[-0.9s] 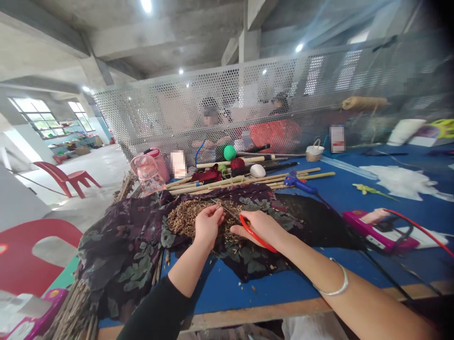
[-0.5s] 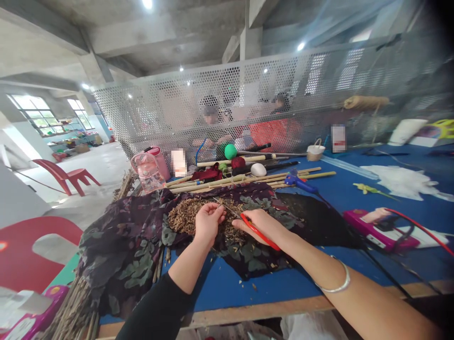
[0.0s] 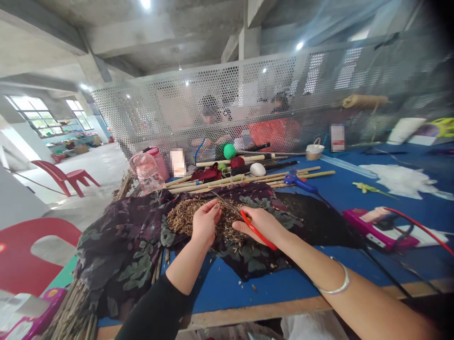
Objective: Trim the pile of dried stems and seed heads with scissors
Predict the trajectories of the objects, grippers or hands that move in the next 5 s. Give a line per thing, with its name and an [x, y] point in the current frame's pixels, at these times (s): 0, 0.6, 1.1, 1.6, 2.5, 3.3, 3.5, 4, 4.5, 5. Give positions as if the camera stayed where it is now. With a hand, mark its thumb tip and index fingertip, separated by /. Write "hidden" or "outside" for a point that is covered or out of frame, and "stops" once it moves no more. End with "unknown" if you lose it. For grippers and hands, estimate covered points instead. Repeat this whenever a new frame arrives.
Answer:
red-handled scissors: [245, 218] [243, 218] [242, 218] [247, 219] [243, 220] [267, 202] [266, 201] [261, 202] [259, 204] [250, 215]
thin dried stem: hidden hidden hidden hidden hidden hidden hidden hidden [226, 223] [223, 206]
left hand: [221, 204]/[217, 200] [224, 205]/[218, 206] [221, 204]/[213, 203] [223, 204]/[215, 204] [222, 205]/[210, 207] [227, 217]/[232, 215] [223, 224]/[230, 221] [225, 226]/[229, 224] [225, 222]/[228, 223] [222, 205]/[222, 206]
right hand: [233, 224]/[241, 219] [233, 227]/[235, 208] [233, 223]/[241, 221] [237, 219]/[245, 224] [230, 226]/[238, 217] [261, 195]/[258, 210] [258, 195]/[257, 208] [251, 203]/[261, 212] [248, 205]/[256, 213] [238, 222]/[240, 208]

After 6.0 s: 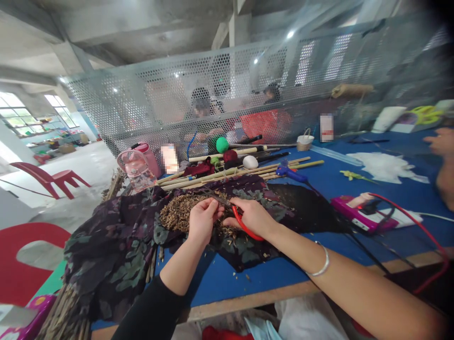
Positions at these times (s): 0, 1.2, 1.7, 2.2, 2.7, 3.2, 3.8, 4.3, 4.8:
red-handled scissors: [236, 212] [262, 186] [256, 188] [238, 211] [237, 210] [237, 211] stops
thin dried stem: hidden [248, 215] [221, 201] [214, 202] [217, 200] [217, 203] [216, 206] [216, 202] [218, 205]
left hand: [220, 199]/[219, 201] [246, 215]/[248, 217] [217, 199]/[215, 198] [213, 199]/[211, 198] [218, 199]/[214, 200] [220, 200]/[219, 202] [220, 202]/[217, 209] [217, 198]/[217, 201] [221, 204]/[222, 208]
right hand: [224, 222]/[227, 207] [255, 179]/[250, 189] [246, 188]/[246, 192] [228, 225]/[228, 202] [227, 220]/[229, 203] [227, 223]/[229, 203] [228, 222]/[233, 212] [225, 218]/[227, 210] [224, 224]/[228, 209]

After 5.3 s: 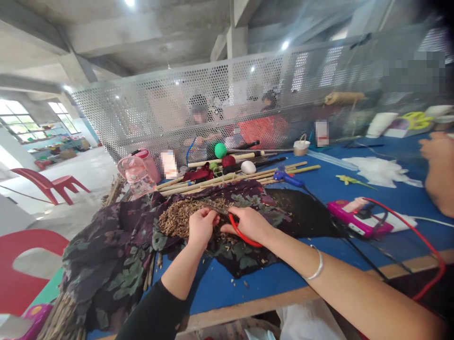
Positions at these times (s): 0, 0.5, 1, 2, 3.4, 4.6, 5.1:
red-handled scissors: [232, 219] [233, 214] [232, 218] [232, 219] [239, 211] stops
thin dried stem: [216, 213] [214, 206] [216, 212] [216, 211] [214, 205] [212, 205] [210, 204]
left hand: [217, 211]/[218, 215] [217, 205]/[217, 206] [218, 209]/[219, 210] [216, 211]/[218, 213] [214, 205]/[215, 206] stops
right hand: [223, 228]/[232, 221] [223, 228]/[227, 210] [222, 231]/[225, 210] [224, 228]/[231, 220] [228, 220]/[231, 203] [227, 223]/[232, 212] [228, 222]/[231, 209]

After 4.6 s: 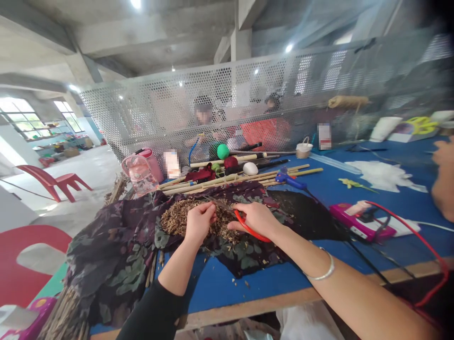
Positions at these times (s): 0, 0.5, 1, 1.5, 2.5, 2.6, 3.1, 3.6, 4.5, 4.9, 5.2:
red-handled scissors: [238, 215] [239, 212] [240, 213] [247, 203] [254, 197] [255, 197] [255, 198] [252, 199] [236, 216] stops
thin dried stem: hidden hidden hidden hidden hidden hidden hidden [225, 196] [217, 208] stops
left hand: [216, 205]/[217, 204] [215, 203]/[215, 204] [216, 209]/[214, 203] [218, 209]/[220, 207] [232, 208]/[235, 209] [232, 207]/[235, 209] [233, 206]/[236, 208] [226, 197]/[225, 196] [219, 206]/[222, 207] [219, 208]/[221, 213] [218, 209]/[220, 214]
right hand: [229, 223]/[235, 212] [230, 222]/[233, 209] [231, 218]/[237, 213] [237, 205]/[241, 205] [243, 199]/[246, 198] [243, 199]/[246, 198] [244, 198]/[247, 197] [241, 201]/[245, 201] [227, 226]/[228, 208] [227, 227]/[230, 212] [228, 227]/[235, 220]

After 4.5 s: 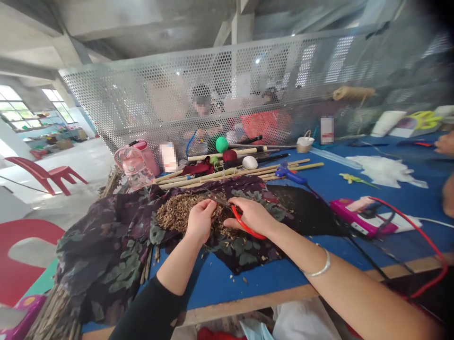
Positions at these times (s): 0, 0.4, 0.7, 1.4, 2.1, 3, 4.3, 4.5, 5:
left hand: [218, 201]/[220, 202] [217, 203]/[219, 208] [216, 204]/[218, 209] [205, 197]/[208, 199] [209, 197]/[209, 198] [217, 203]/[218, 206] [217, 201]/[217, 206] [217, 201]/[218, 206] [220, 207]/[223, 208]
right hand: [226, 221]/[227, 203] [225, 223]/[229, 207] [226, 223]/[233, 215] [227, 214]/[232, 204] [226, 218]/[229, 203] [223, 224]/[228, 210] [224, 219]/[231, 215] [224, 223]/[228, 205] [221, 228]/[223, 205]

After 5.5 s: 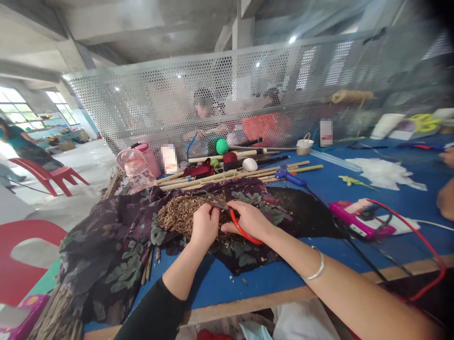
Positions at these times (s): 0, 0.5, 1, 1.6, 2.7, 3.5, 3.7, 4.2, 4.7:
red-handled scissors: [233, 213] [233, 213] [233, 215] [233, 213] [244, 202] [244, 201] [245, 200] [245, 201] [241, 204]
left hand: [217, 207]/[220, 215] [218, 207]/[222, 214] [216, 207]/[219, 214] [216, 206]/[219, 214] [214, 206]/[223, 198] [222, 200]/[225, 198] [220, 199]/[225, 192] [225, 225]/[226, 224] [215, 206]/[216, 206]
right hand: [223, 228]/[224, 206] [223, 229]/[225, 206] [223, 227]/[228, 213] [224, 226]/[226, 205] [233, 204]/[235, 200] [233, 204]/[235, 198] [234, 203]/[235, 197] [234, 204]/[235, 196] [230, 208]/[233, 200]

